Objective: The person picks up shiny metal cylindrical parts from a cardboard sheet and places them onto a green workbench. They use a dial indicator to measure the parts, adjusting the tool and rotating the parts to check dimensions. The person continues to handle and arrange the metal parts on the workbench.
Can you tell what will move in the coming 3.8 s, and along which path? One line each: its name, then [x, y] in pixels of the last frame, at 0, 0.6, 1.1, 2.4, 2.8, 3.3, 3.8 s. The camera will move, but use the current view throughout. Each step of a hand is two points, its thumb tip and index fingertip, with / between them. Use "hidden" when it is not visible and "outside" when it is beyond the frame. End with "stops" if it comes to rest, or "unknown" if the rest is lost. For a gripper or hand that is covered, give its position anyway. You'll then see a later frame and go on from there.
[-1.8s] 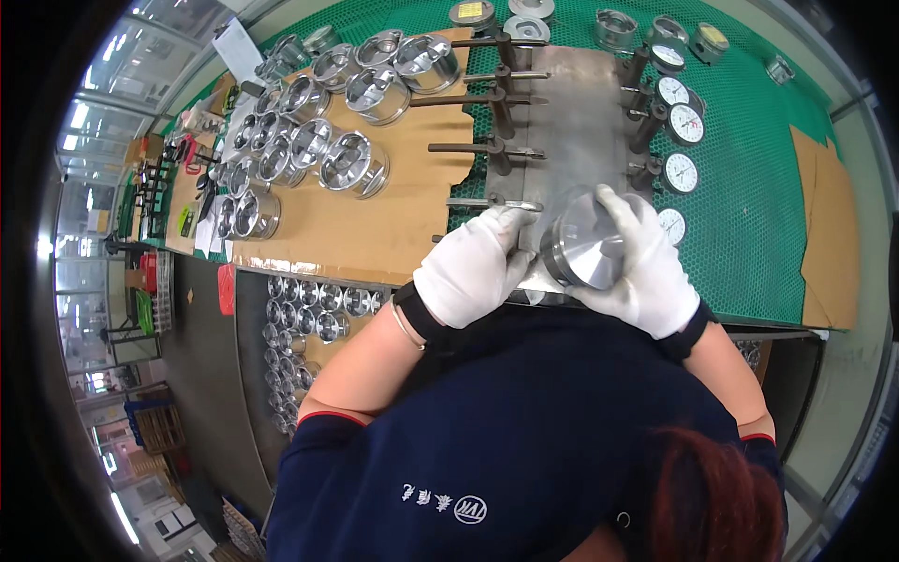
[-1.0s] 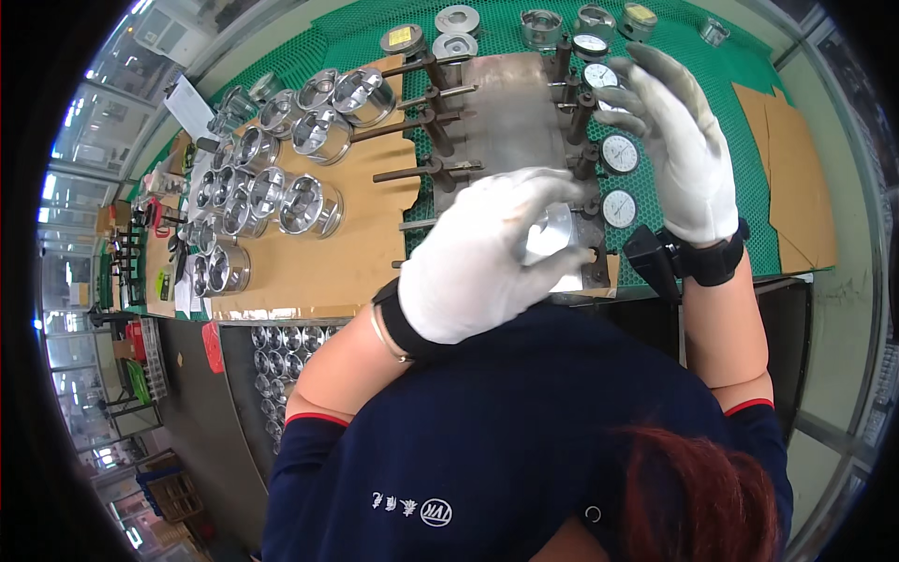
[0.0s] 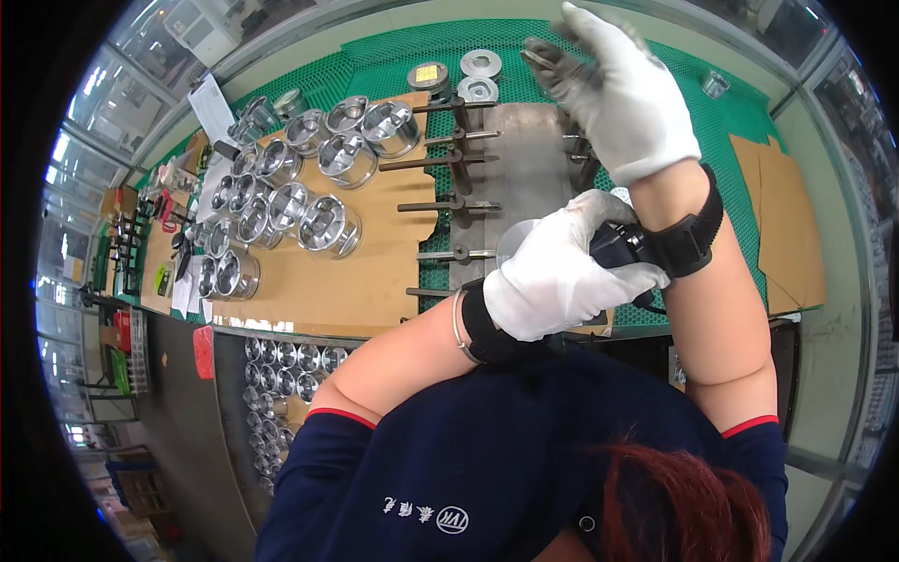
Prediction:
left hand: [652, 279]/[629, 220] [657, 297]/[640, 219] [417, 58]/[365, 8] [494, 53]/[469, 25] [564, 211]/[551, 118] [642, 446]/[673, 438] [658, 472]/[676, 463]
right hand: [557, 41]/outside [590, 0]/[532, 0] [445, 223]/[457, 142] [390, 319]/[421, 264] [454, 359]/[438, 300] [490, 389]/[489, 354] [435, 280]/[474, 271]

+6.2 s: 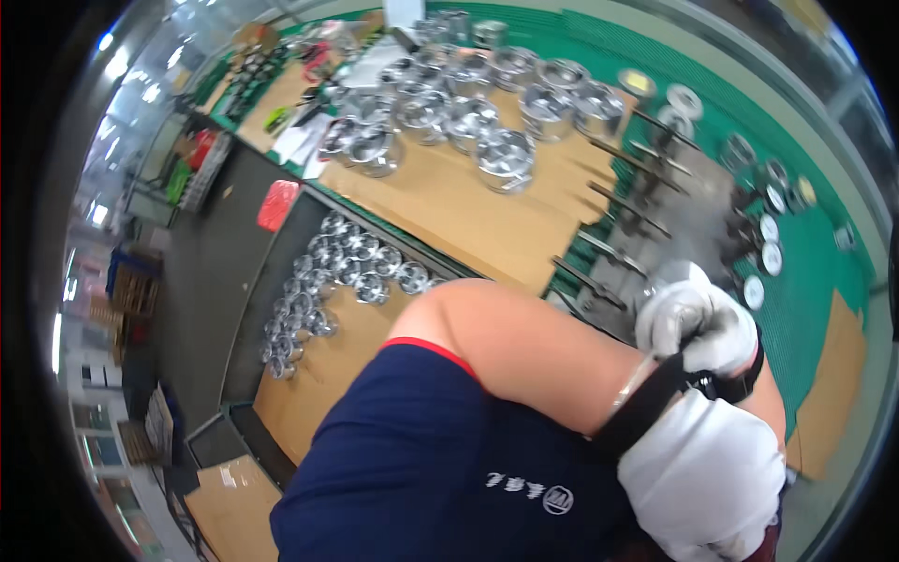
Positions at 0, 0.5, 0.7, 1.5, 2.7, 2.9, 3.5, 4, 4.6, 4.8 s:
left hand: outside/[723, 543] outside/[694, 553] outside/[692, 556] [843, 162]/[845, 129] [715, 116]/[709, 116] [715, 118]/[709, 116] [428, 522]/[437, 476] [800, 316]/[773, 317] [703, 532]/[702, 514] [688, 542]/[692, 523]
right hand: [689, 376]/[671, 363] [676, 424]/[683, 408] [687, 434]/[697, 412] [675, 261]/[671, 251] [647, 239]/[655, 213] [646, 226]/[657, 217] [670, 282]/[673, 263] [595, 357]/[568, 335] [628, 335]/[607, 282] [617, 334]/[603, 244]

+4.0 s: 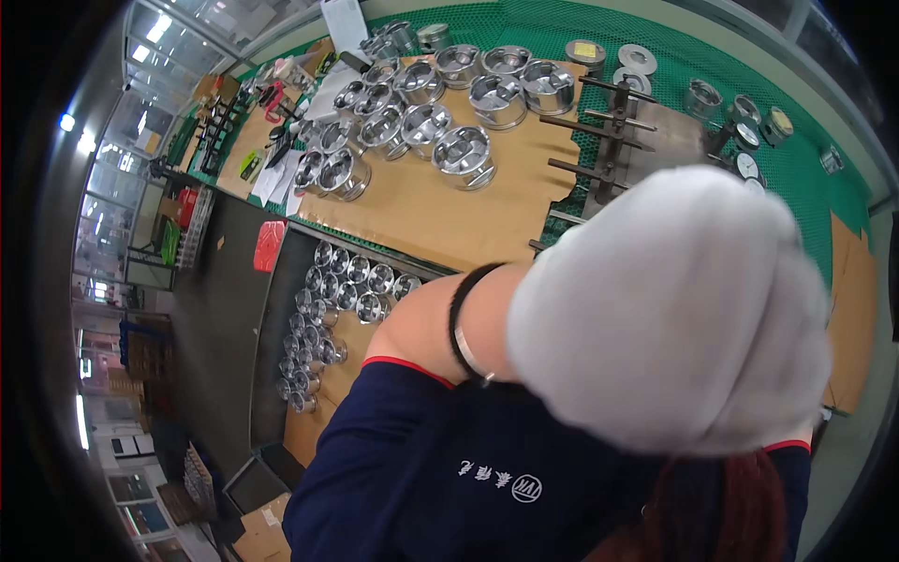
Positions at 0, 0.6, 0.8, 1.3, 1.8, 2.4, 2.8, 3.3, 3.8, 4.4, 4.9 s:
shiny metal piston: [653, 269] [653, 269] [653, 269] [653, 269] [653, 269] [653, 269] [661, 264] [668, 255] [670, 247] [738, 304] [777, 227]
left hand: [771, 247]/[744, 256] [727, 498]/[722, 479] [712, 511]/[714, 490] [710, 507]/[716, 487] [701, 510]/[711, 493] [613, 265]/[631, 213] [647, 296]/[672, 233] [650, 270]/[679, 223] [654, 273]/[681, 215] [695, 273]/[714, 229] [468, 180]/[452, 151]
right hand: [565, 334]/[534, 317] [591, 306]/[549, 256] [581, 307]/[544, 219] [619, 298]/[586, 271] [615, 321]/[575, 294] [733, 317]/[733, 300] [663, 329]/[686, 289] [662, 318]/[684, 280] [663, 316]/[683, 279] [761, 305]/[758, 272] [782, 229]/[776, 235]

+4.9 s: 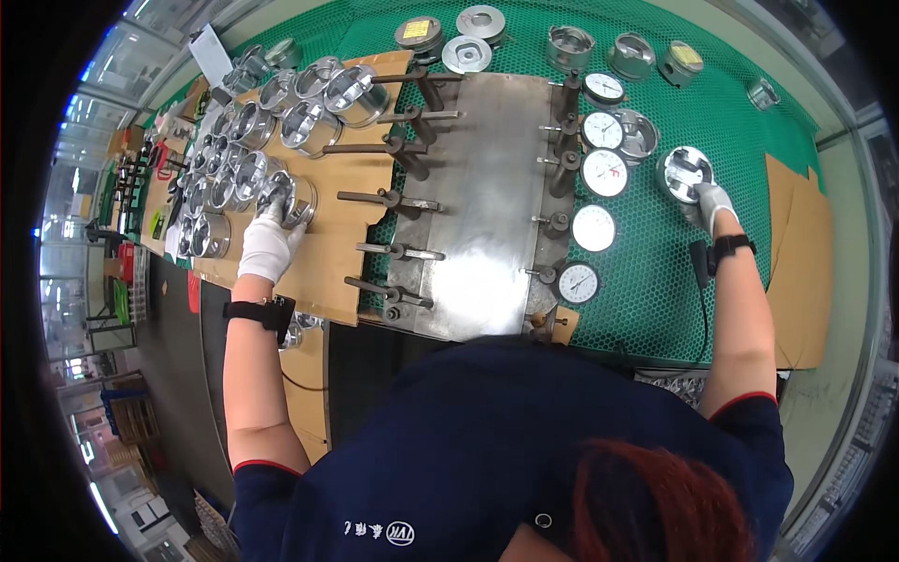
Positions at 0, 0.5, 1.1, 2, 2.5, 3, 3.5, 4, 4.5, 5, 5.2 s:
shiny metal piston: [685, 177] [676, 157] stops
shiny metal piston: [287, 201] [296, 213] [393, 339] [475, 280] [478, 267] [471, 277] [723, 242] [710, 179] stops
shiny metal piston: [251, 178] [251, 178] [251, 178] [251, 178] [251, 178] [251, 178] [251, 178] [251, 178] [269, 174] [278, 211] [299, 269]
shiny metal piston: [225, 191] [225, 191] [225, 191] [225, 191] [225, 191] [225, 191] [225, 191] [225, 191] [231, 184] [243, 188] [283, 213]
left hand: [299, 222]/[280, 196] [316, 205]/[296, 205] [355, 311]/[393, 304] [475, 305]/[472, 273] [477, 288]/[479, 256] [469, 293]/[469, 259] [445, 303]/[446, 246] [344, 320]/[331, 297] [262, 178]/[228, 184] [273, 208]/[259, 188] [290, 243]/[288, 213]
right hand: [694, 178]/[686, 186] [710, 210]/[703, 202] [443, 392]/[477, 263] [499, 340]/[532, 286] [499, 334]/[535, 278] [499, 343]/[536, 278] [732, 247]/[718, 249] [723, 180]/[713, 180] [744, 297]/[731, 289] [719, 319]/[709, 304] [714, 277]/[703, 257]

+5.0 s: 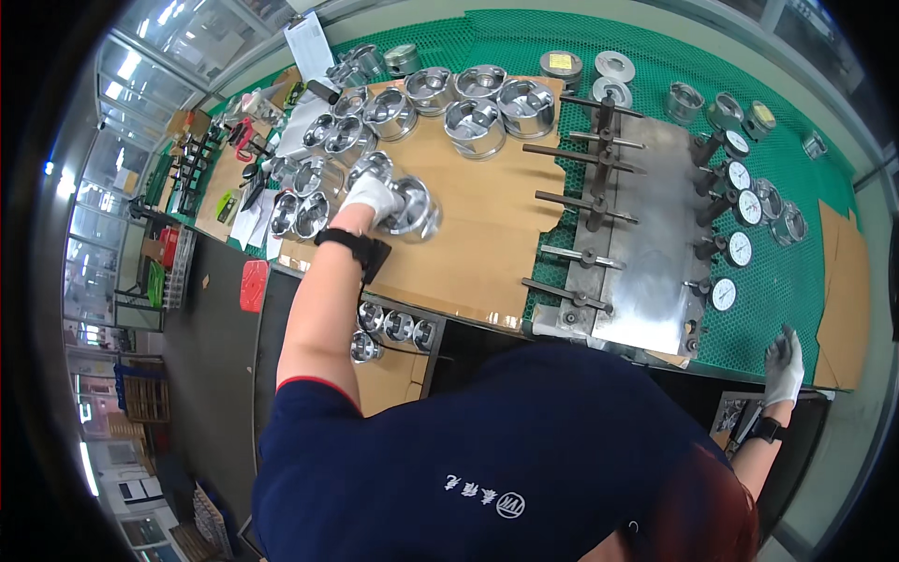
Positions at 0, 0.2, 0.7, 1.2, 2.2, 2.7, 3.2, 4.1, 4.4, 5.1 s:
shiny metal piston: [410, 208] [441, 269] [622, 327] [655, 336] [665, 282] [664, 294] [665, 270] [763, 303] [809, 270] [810, 242]
shiny metal piston: [371, 176] [430, 208] [446, 212] [446, 212] [446, 212] [446, 212] [446, 212] [446, 212] [446, 212] [437, 210]
left hand: [404, 203]/[384, 182] [433, 241]/[430, 210] [624, 334]/[601, 220] [629, 374]/[642, 310] [636, 322]/[662, 268] [640, 322]/[671, 291] [644, 301]/[666, 273] [753, 325]/[760, 243] [637, 226]/[610, 171] [453, 233]/[429, 210]
right hand: [797, 333]/[787, 324] [801, 293]/[790, 280] [643, 374]/[659, 243] [655, 360]/[670, 295] [675, 333]/[680, 300] [656, 352]/[669, 304] [658, 342]/[673, 297] [787, 298]/[764, 279] [800, 278]/[794, 274] [809, 251]/[806, 234]

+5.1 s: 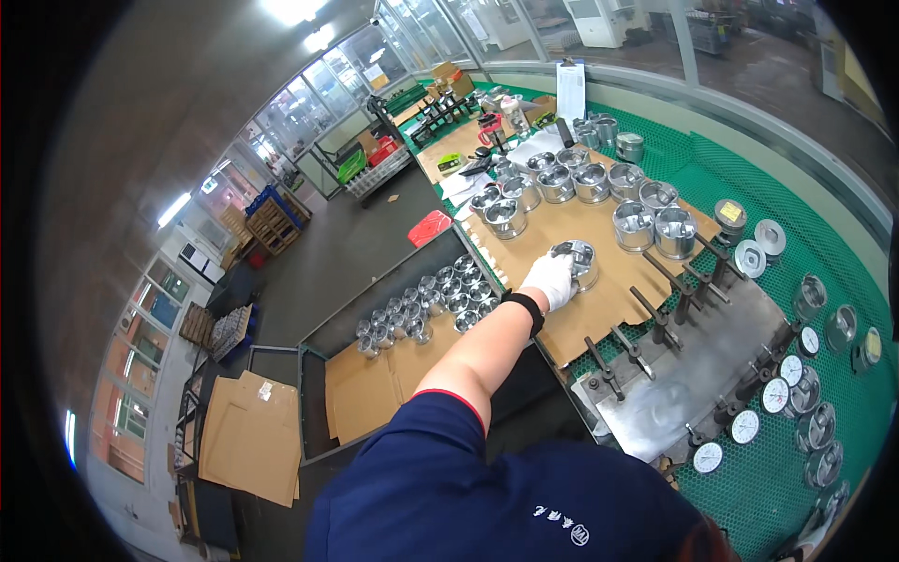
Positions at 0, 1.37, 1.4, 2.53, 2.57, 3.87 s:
shiny metal piston: [573, 264] [640, 399] [642, 400] [675, 398] [675, 399] [795, 532]
left hand: [573, 286]/[569, 262] [617, 389]/[640, 369] [615, 392]/[645, 365] [646, 422]/[666, 395] [647, 421]/[667, 395] [635, 355]/[650, 322]
right hand: [826, 509]/[836, 490] [643, 438]/[702, 381] [646, 442]/[699, 381] [627, 454]/[677, 439] [627, 453]/[676, 439] [794, 540]/[784, 541]

